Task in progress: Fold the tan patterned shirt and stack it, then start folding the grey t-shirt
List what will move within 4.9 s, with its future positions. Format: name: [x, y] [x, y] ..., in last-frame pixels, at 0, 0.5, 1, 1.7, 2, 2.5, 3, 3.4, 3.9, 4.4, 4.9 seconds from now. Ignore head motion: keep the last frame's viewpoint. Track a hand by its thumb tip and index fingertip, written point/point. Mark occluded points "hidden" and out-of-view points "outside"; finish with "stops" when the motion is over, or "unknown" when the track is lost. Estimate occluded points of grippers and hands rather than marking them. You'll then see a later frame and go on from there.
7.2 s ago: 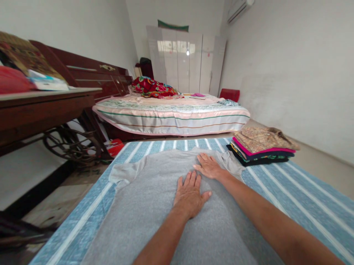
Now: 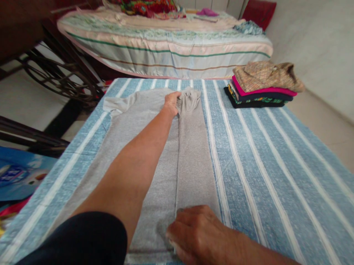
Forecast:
grey t-shirt: [158, 153] [152, 140] [151, 133] [151, 127] [153, 128] [154, 127] stops
right hand: [177, 246]/[176, 247] [173, 172]/[173, 156] [176, 118]/[183, 110] stops

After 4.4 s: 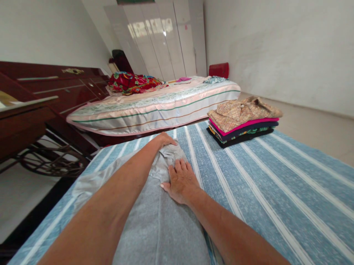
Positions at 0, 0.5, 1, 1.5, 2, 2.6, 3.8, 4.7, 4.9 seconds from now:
left hand: [178, 144]/[173, 140] [182, 137]/[179, 137] [180, 137]/[179, 135] [178, 141]/[174, 139] [175, 133]/[173, 137] [175, 142]/[181, 138] [178, 138]/[178, 137] [177, 136]/[174, 138] [177, 142]/[176, 142]

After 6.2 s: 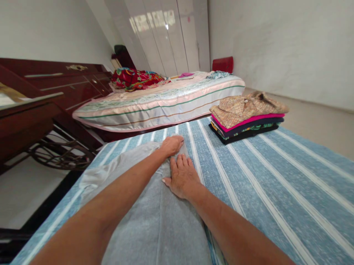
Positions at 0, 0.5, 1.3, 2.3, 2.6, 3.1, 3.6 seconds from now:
left hand: [182, 142]/[184, 141] [181, 144]/[183, 140] [162, 149]/[163, 147] [169, 145]/[170, 147] [170, 143]/[168, 144] [174, 145]/[173, 145] [181, 137]/[185, 145]
right hand: [162, 178]/[172, 159] [163, 178]/[174, 160] [173, 156]/[175, 150] [173, 155]/[176, 150] [173, 153]/[177, 149] [175, 152]/[177, 150] [177, 141]/[176, 149]

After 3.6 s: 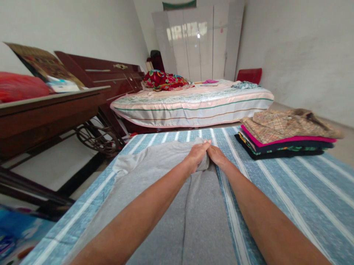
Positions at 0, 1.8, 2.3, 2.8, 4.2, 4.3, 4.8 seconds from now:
right hand: [204, 143]/[200, 151] [203, 141]/[198, 142] [198, 145]/[193, 150] [195, 145]/[194, 148] [204, 148]/[201, 150] stops

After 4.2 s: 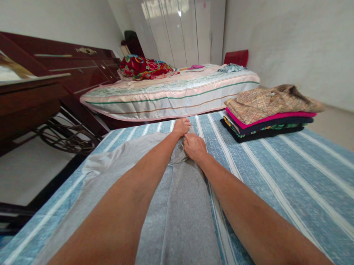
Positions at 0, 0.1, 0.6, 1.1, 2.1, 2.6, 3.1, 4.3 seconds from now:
grey t-shirt: [147, 188] [147, 189] [149, 187] [145, 188] [146, 189] [146, 191] [147, 201] [125, 248]
left hand: [188, 130]/[191, 123] [188, 129]/[191, 123] [186, 128]/[187, 124] [181, 160]/[178, 157] [161, 158]/[157, 160] [156, 161]/[160, 162] [155, 162]/[160, 160] outside
right hand: [186, 139]/[184, 141] [185, 139]/[184, 142] [186, 142]/[186, 143] [181, 140]/[184, 142] [179, 143]/[186, 134] [180, 140]/[185, 135] [178, 153]/[185, 143] [168, 195]/[178, 170]

